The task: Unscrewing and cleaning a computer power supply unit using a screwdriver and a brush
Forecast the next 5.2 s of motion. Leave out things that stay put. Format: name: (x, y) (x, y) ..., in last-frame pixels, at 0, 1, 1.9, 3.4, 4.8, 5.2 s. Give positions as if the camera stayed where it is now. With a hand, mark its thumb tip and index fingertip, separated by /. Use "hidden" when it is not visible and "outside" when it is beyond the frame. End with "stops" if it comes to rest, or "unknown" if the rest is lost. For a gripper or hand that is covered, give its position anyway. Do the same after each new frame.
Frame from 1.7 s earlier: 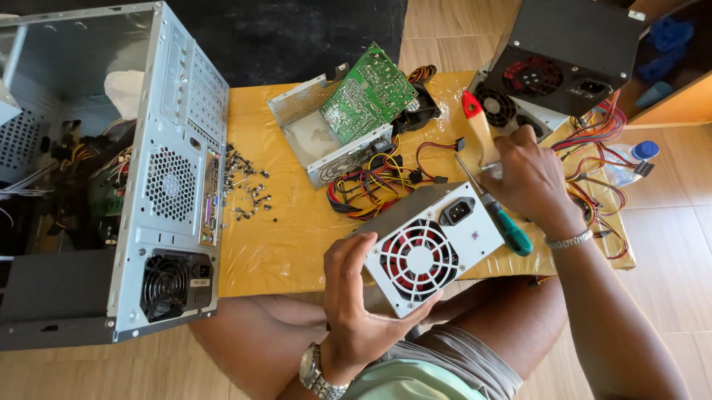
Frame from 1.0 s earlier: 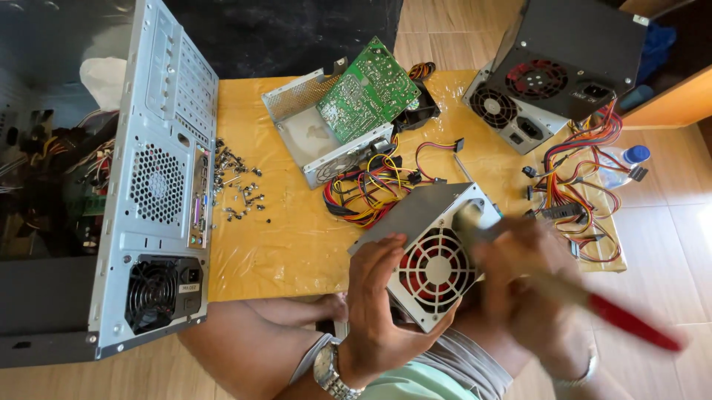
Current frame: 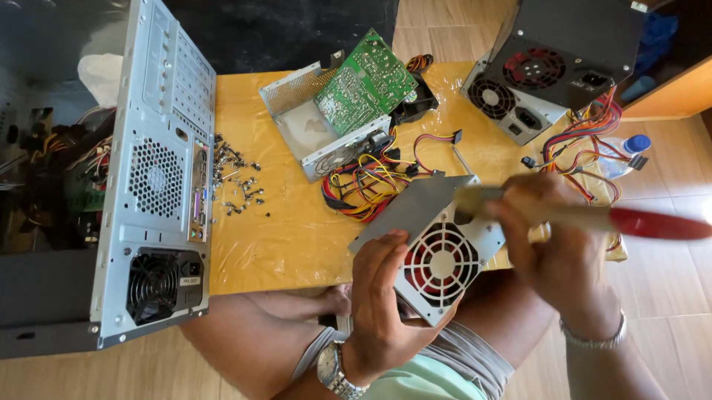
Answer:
silver power supply unit with cables: (429, 244) (439, 245) (426, 251) (430, 249) (474, 246) (457, 260)
wooden paintbrush with red-tipped handle: (578, 216) (531, 364) (525, 275) (585, 213) (619, 328) (633, 344)
left hand: (457, 291)/(400, 249) (444, 297)/(396, 244) (453, 305)/(367, 251) (465, 293)/(394, 240) (482, 273)/(483, 192) (458, 332)/(393, 261)
right hand: (494, 244)/(495, 227) (461, 318)/(463, 297) (448, 266)/(456, 246) (494, 235)/(482, 239) (566, 287)/(575, 261) (555, 314)/(550, 286)

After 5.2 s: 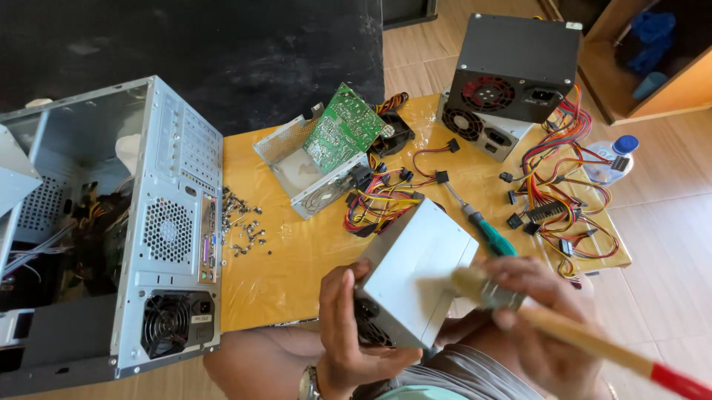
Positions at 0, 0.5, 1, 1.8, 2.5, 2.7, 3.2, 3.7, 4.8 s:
silver power supply unit with cables: (409, 272) (391, 298) (383, 297) (392, 292) (380, 283) (380, 284) (382, 285) (372, 258) (352, 255)
wooden paintbrush with red-tipped handle: (578, 337) (538, 291) (528, 323) (548, 335) (480, 365) (484, 369) (588, 259) (529, 272) (410, 325)
left hand: (420, 340)/(348, 278) (411, 343)/(365, 307) (409, 342)/(368, 305) (415, 338)/(368, 297) (400, 327)/(349, 285) (408, 326)/(345, 283) (398, 326)/(329, 275) (390, 300)/(327, 260) (334, 303)/(316, 255)
right hand: (505, 314)/(501, 289) (455, 299)/(452, 292) (441, 302)/(436, 286) (460, 316)/(459, 301) (436, 342)/(421, 320) (446, 313)/(449, 296) (511, 237)/(507, 221) (465, 247)/(461, 222) (381, 288)/(381, 280)

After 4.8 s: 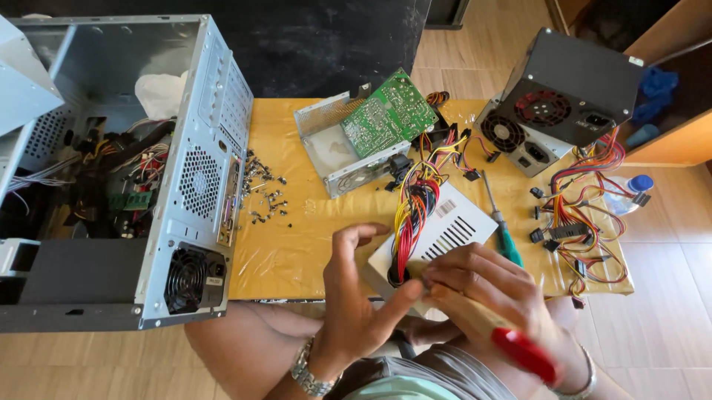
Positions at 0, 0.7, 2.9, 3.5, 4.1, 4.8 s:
silver power supply unit with cables: (429, 240) (428, 245) (436, 250) (442, 243) (459, 233) (475, 246)
wooden paintbrush with red-tipped handle: (478, 319) (498, 179) (517, 289) (532, 188) (574, 301) (612, 309)
left hand: (411, 285)/(382, 234) (389, 235)/(375, 201) (356, 238)/(378, 228) (359, 233)/(380, 224) (495, 272)/(448, 192) (469, 304)/(417, 238)
right hand: (451, 277)/(448, 269) (445, 210)/(449, 216) (497, 284)/(450, 288) (486, 208)/(484, 217) (520, 281)/(528, 279) (527, 284)/(527, 270)

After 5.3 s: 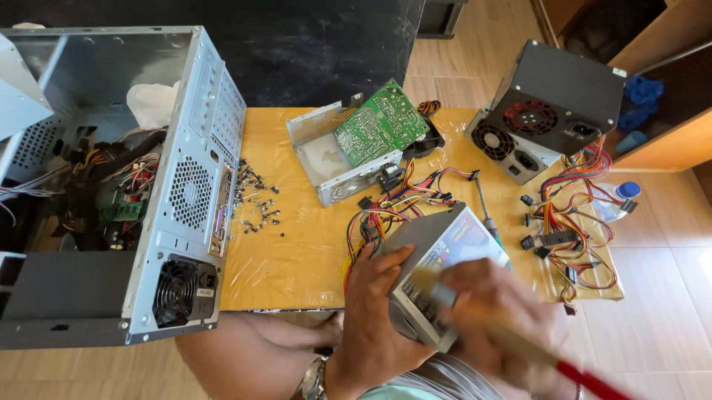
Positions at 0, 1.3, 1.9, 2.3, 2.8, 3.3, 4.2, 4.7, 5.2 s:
silver power supply unit with cables: (436, 272) (441, 277) (461, 290) (410, 277) (384, 289) (399, 288) (409, 280) (409, 279) (408, 272)
wooden paintbrush with red-tipped handle: (523, 344) (593, 274) (610, 256) (600, 332) (511, 339) (495, 313) (463, 307) (470, 311) (517, 333)
left hand: (453, 325)/(403, 272) (456, 322)/(412, 276) (445, 340)/(434, 280) (372, 302)/(348, 261) (331, 321)/(329, 277) (376, 298)/(347, 264) (403, 324)/(357, 259) (412, 318)/(358, 259) (410, 313)/(354, 254)
right hand: (468, 289)/(462, 291) (519, 284)/(511, 292) (572, 262)/(550, 243) (535, 343)/(511, 310) (462, 365)/(442, 337) (449, 297)/(451, 290) (408, 301)/(401, 284) (418, 285)/(420, 290) (459, 310)/(457, 311)

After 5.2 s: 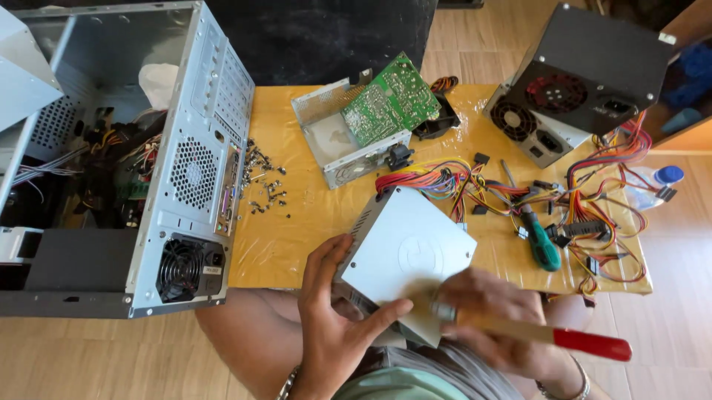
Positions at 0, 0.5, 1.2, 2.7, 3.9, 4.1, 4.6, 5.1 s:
silver power supply unit with cables: (405, 261) (406, 270) (391, 249) (397, 209) (458, 243) (457, 244) (455, 249) (455, 251)
wooden paintbrush with red-tipped handle: (517, 329) (563, 252) (597, 295) outside (675, 268) (619, 302) (552, 335) (558, 327)
left hand: (405, 303)/(349, 241) (398, 285)/(344, 232) (397, 281)/(372, 207) (392, 307)/(278, 201) (448, 302)/(406, 221) (455, 297)/(414, 237) (457, 306)/(429, 250) (462, 314)/(433, 254)
right hand: (456, 302)/(455, 303) (501, 240)/(505, 235) (510, 269)/(512, 253) (676, 187)/(659, 168) (632, 263)/(630, 247) (548, 287)/(566, 254) (515, 311)/(462, 301) (479, 318)/(464, 292)

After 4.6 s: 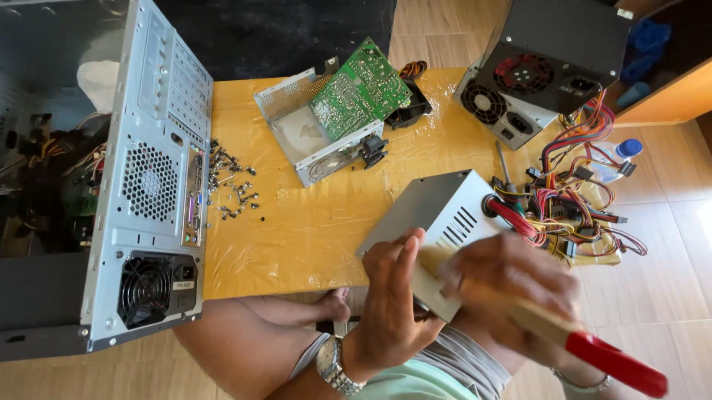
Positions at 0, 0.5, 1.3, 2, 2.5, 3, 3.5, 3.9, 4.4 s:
silver power supply unit with cables: (436, 239) (436, 240) (439, 239) (439, 240) (438, 236) (439, 239) (433, 225) (434, 217) (407, 208)
wooden paintbrush with red-tipped handle: (540, 322) (544, 312) (588, 319) (553, 297) (561, 290) (560, 273) (601, 361) (550, 319) (608, 234)
left hand: (442, 296)/(410, 242) (447, 303)/(415, 246) (444, 298)/(406, 243) (445, 295)/(419, 251) (449, 294)/(417, 246) (436, 290)/(375, 232) (431, 275)/(376, 225) (442, 271)/(393, 213) (407, 261)/(379, 226)
right hand: (502, 302)/(447, 293) (465, 310)/(448, 284) (491, 298)/(482, 282) (475, 283)/(470, 265) (477, 276)/(477, 267) (500, 243)/(506, 243) (483, 321)/(497, 299) (492, 253)/(468, 273) (523, 236)/(527, 216)

